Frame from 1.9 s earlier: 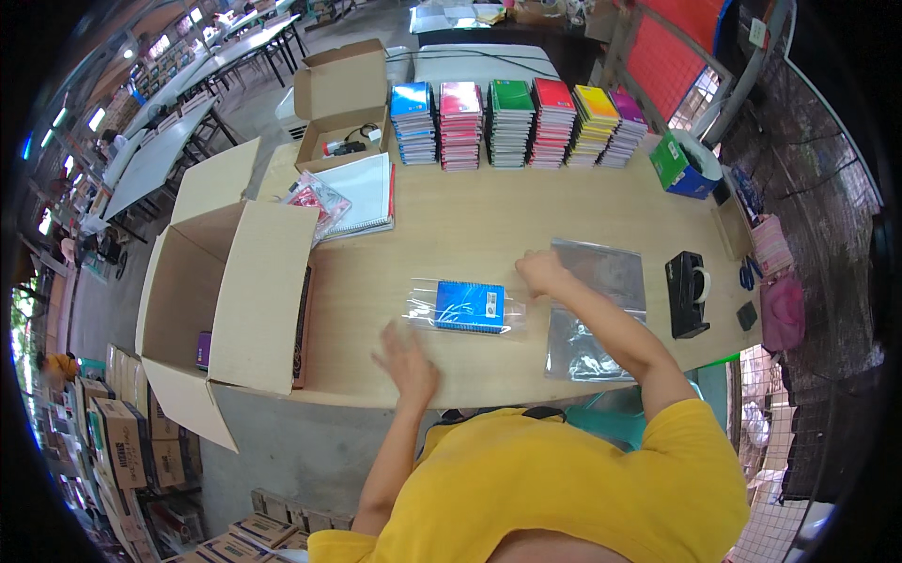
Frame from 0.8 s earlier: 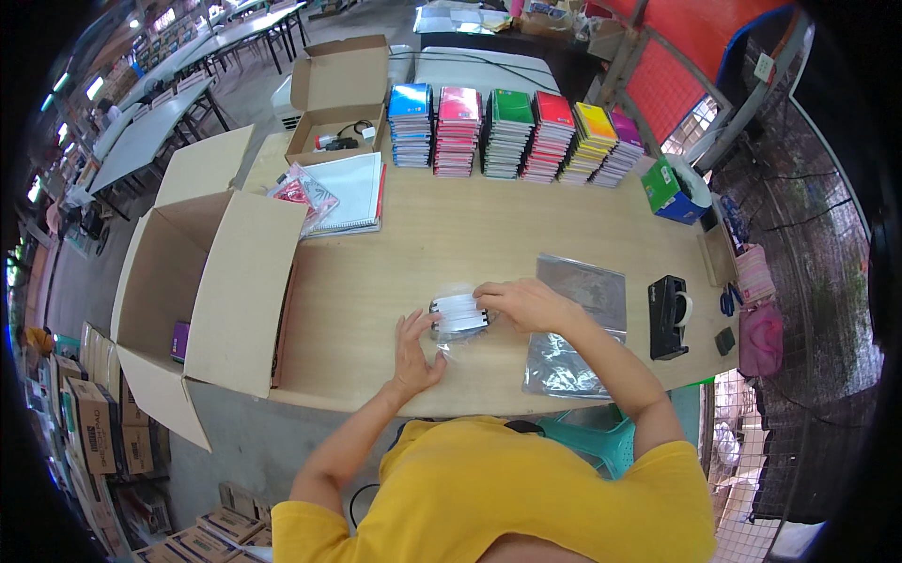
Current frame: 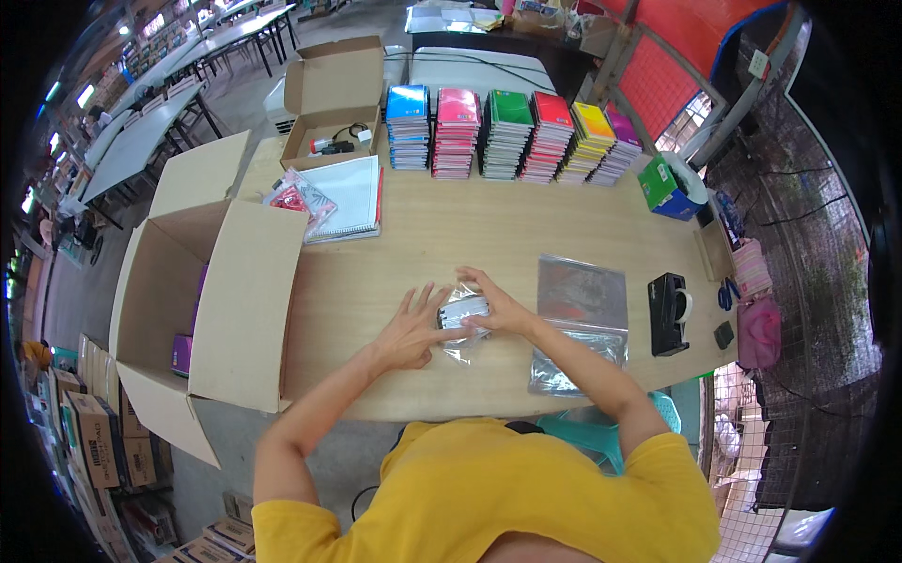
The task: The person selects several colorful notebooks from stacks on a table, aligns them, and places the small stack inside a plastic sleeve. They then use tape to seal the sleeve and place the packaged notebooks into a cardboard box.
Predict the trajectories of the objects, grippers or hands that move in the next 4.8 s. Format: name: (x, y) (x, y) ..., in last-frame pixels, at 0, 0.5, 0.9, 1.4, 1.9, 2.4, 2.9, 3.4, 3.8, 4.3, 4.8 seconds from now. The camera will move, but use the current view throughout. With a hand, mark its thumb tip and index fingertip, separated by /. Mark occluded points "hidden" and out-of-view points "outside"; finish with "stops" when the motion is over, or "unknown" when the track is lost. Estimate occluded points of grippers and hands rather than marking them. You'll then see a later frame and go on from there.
left hand: (424, 346)/(471, 325) (464, 315)/(457, 272) (466, 342)/(460, 326) (464, 319)/(438, 287) (463, 321)/(450, 287) (459, 325)/(458, 317) (438, 329)/(441, 320) (435, 328)/(437, 321) (461, 327)/(458, 326) (461, 330)/(455, 292) (447, 346)/(438, 289)
right hand: (466, 325)/(457, 279) (466, 322)/(468, 256) (465, 320)/(465, 255) (465, 316)/(463, 257) (469, 319)/(468, 283) (494, 333)/(487, 322) (677, 335)/(675, 340) (658, 355)/(657, 363) (507, 321)/(505, 332) (471, 329)/(477, 346) (465, 344)/(472, 311)

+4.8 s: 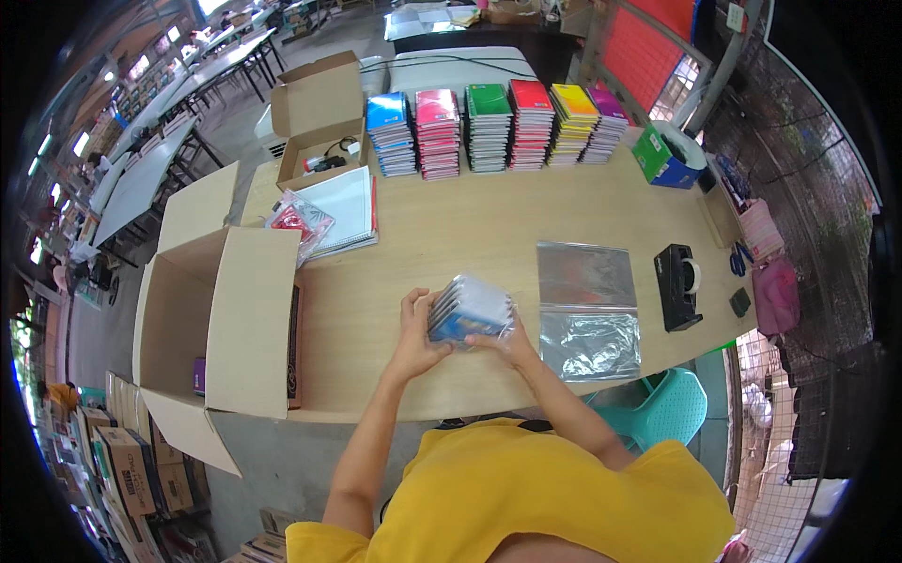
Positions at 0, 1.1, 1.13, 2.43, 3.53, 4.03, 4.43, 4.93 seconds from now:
plastic-wrapped notebook bundle: (469, 311) (458, 314) (456, 317) (462, 329) stops
left hand: (452, 341)/(437, 286) (448, 347)/(445, 339) (449, 348)/(446, 341) (469, 358)/(459, 337) (446, 375)/(480, 341) (467, 350)/(457, 328) (472, 340)/(463, 335) (471, 333)/(441, 307)
right hand: (468, 337)/(474, 304) (473, 327)/(477, 320) (469, 330)/(474, 323) (492, 312)/(496, 302) (470, 333)/(471, 326) (467, 329)/(457, 281) (467, 320)/(460, 274) (477, 305)/(473, 261)

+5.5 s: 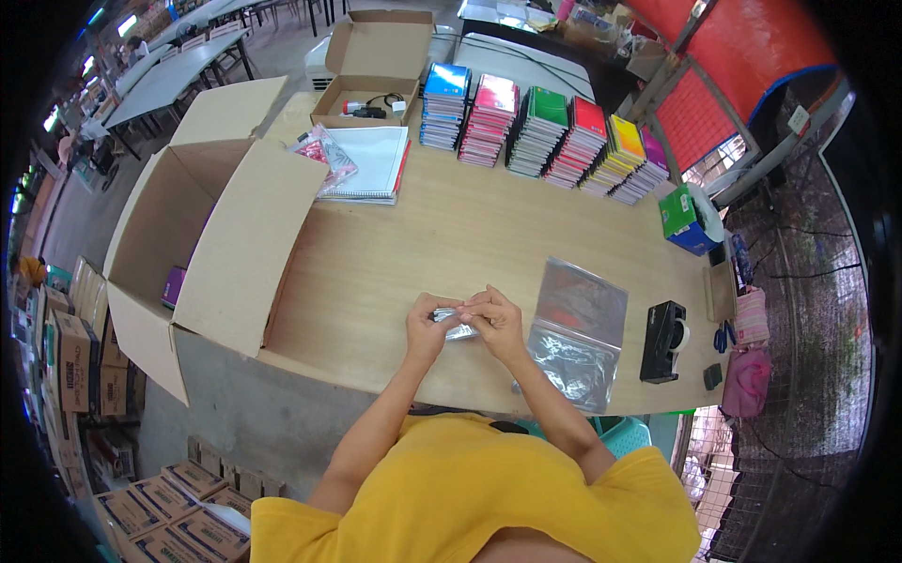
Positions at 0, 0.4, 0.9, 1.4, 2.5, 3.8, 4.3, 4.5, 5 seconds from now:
plastic-wrapped notebook bundle: (455, 322) (459, 325) (449, 320) (448, 319) (470, 321) (462, 317) (459, 310) (471, 279) (177, 209)
left hand: (460, 319)/(459, 305) (459, 323)/(458, 312) (441, 324)/(440, 315) (432, 322)/(430, 318) (466, 324)/(463, 331) (456, 338)/(454, 282) (432, 381)/(458, 351) (263, 370)/(215, 343) (186, 339)/(165, 309)
right hand: (463, 319)/(462, 312) (463, 336)/(462, 323) (678, 354)/(683, 354) (666, 376)/(665, 381) (474, 326)/(482, 335) (467, 334)/(494, 317) (489, 311)/(450, 311) (502, 270)/(441, 257) (170, 209)/(187, 173)

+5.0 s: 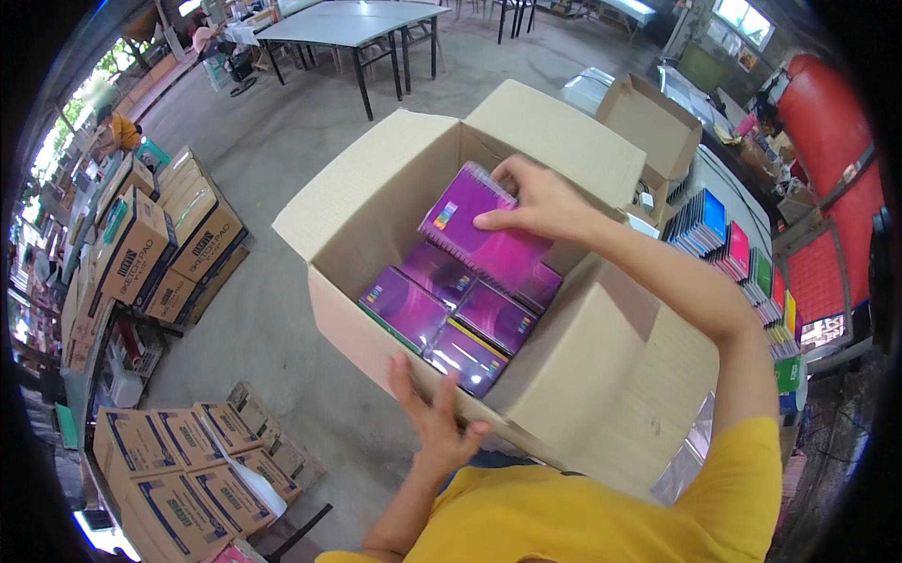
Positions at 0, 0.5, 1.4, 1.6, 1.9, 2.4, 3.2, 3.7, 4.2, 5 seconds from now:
plastic-wrapped notebook bundle: (483, 225) (439, 269) hidden hidden hidden hidden hidden hidden hidden hidden
blue spiral notebook: (713, 215) (713, 215) (713, 215) (713, 215) (709, 217) (714, 198) (743, 298) hidden hidden hidden
red spiral notebook: (780, 293) (780, 293) (780, 293) (780, 293) (780, 293) (780, 293) (748, 283) (721, 304) (722, 325) (737, 352)
green spiral notebook: (762, 273) (762, 273) (762, 273) (762, 273) (762, 273) (762, 273) (762, 273) (749, 268) (741, 305) (727, 337)
left hand: (489, 423)/(450, 367) (499, 436)/(481, 390) (717, 253)/(711, 247) (684, 203)/(674, 193) (691, 216)/(678, 190) (705, 191)/(697, 186) (738, 275)/(739, 278) (720, 289)/(722, 286) (726, 297)/(728, 294) (734, 328)/(730, 325)
right hand: (485, 225)/(505, 184) (439, 264)/(447, 244) (724, 442)/(718, 418) (738, 378)/(732, 360) (724, 225)/(726, 226) (730, 202)/(726, 207) (769, 286)/(768, 289) (757, 273)/(767, 277) (754, 303)/(754, 296) (782, 321)/(786, 322)

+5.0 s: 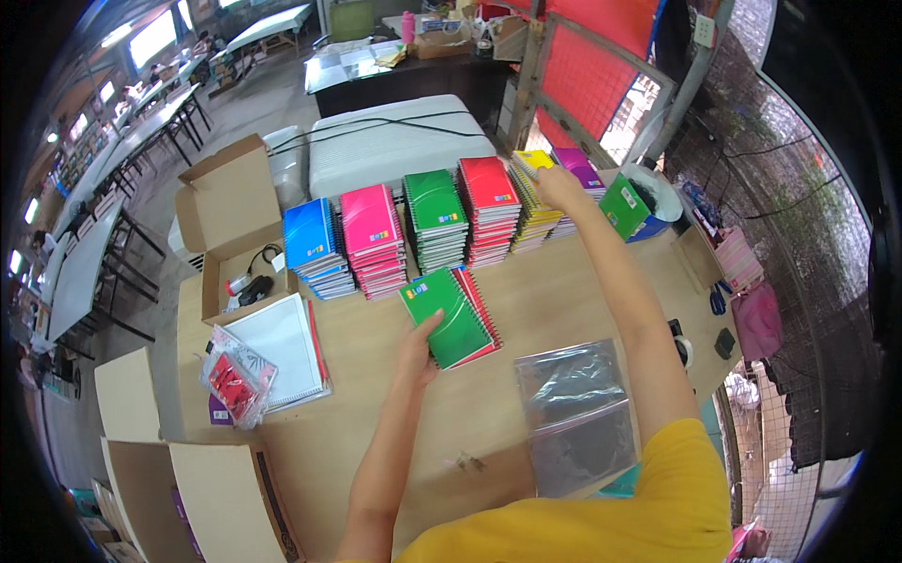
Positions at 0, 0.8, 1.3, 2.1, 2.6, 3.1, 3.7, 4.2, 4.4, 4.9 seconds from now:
blue spiral notebook: hidden hidden hidden hidden hidden hidden hidden (628, 442) (612, 408) (596, 406)
red spiral notebook: (479, 317) (454, 316) hidden hidden hidden hidden hidden hidden hidden hidden
green spiral notebook: (447, 318) (441, 321) (443, 368) hidden hidden hidden hidden hidden hidden hidden
yellow spiral notebook: (536, 167) (422, 354) (402, 346) (406, 389) (479, 367) (498, 350) (569, 451) hidden hidden hidden
pink spiral notebook: (368, 217) (368, 217) (368, 217) (379, 344) (437, 370) (464, 350) hidden hidden hidden hidden
purple spiral notebook: (578, 167) (578, 167) (578, 167) (578, 167) (578, 167) (586, 160) (538, 480) hidden hidden hidden
left hand: (435, 312)/(438, 304) (427, 354)/(435, 338) (397, 352)/(403, 335) (371, 353)/(386, 332) (435, 375)/(428, 354) (468, 358)/(453, 336) (524, 447)/(510, 413) (600, 460)/(589, 404) (608, 424)/(572, 379) (605, 417)/(552, 376)
right hand: (535, 186)/(543, 179) (448, 372)/(447, 342) (426, 246)/(412, 219) (418, 381)/(393, 355) (587, 190)/(592, 189) (603, 174)/(611, 171) (567, 441)/(569, 420) (623, 447)/(611, 408) (600, 417)/(605, 358) (601, 417)/(587, 356)

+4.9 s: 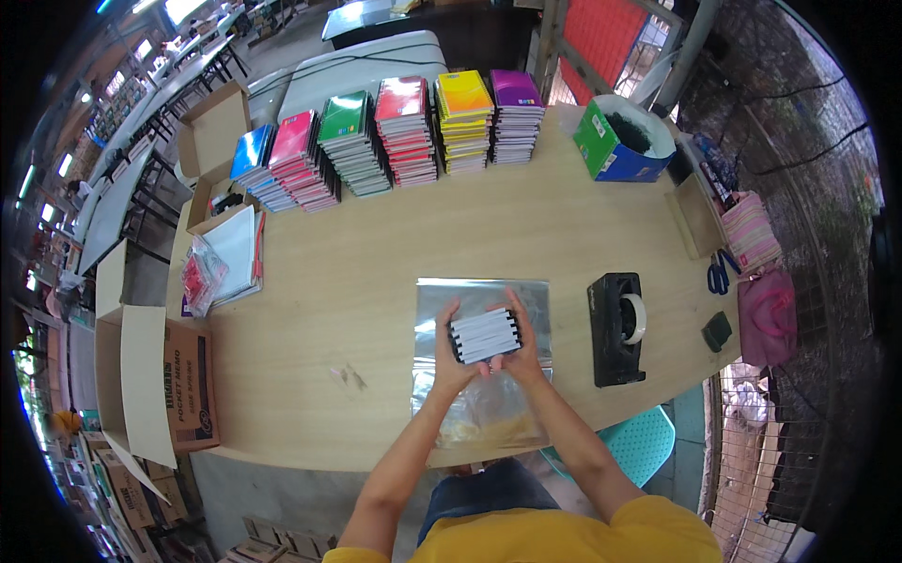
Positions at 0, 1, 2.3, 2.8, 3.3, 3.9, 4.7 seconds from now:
blue spiral notebook: (488, 352) (509, 352) (483, 348) stops
left hand: (499, 370)/(457, 306) (451, 371)/(413, 316) (436, 388)/(416, 334) (451, 399)/(446, 362) (452, 412)/(451, 388) (467, 418)/(464, 410) (468, 429)/(471, 420)
right hand: (491, 367)/(507, 294) (489, 344)/(498, 308) (470, 337)/(481, 300) (525, 347)/(528, 370) (539, 352)/(543, 361) (503, 416)/(502, 403) (525, 428)/(527, 424)

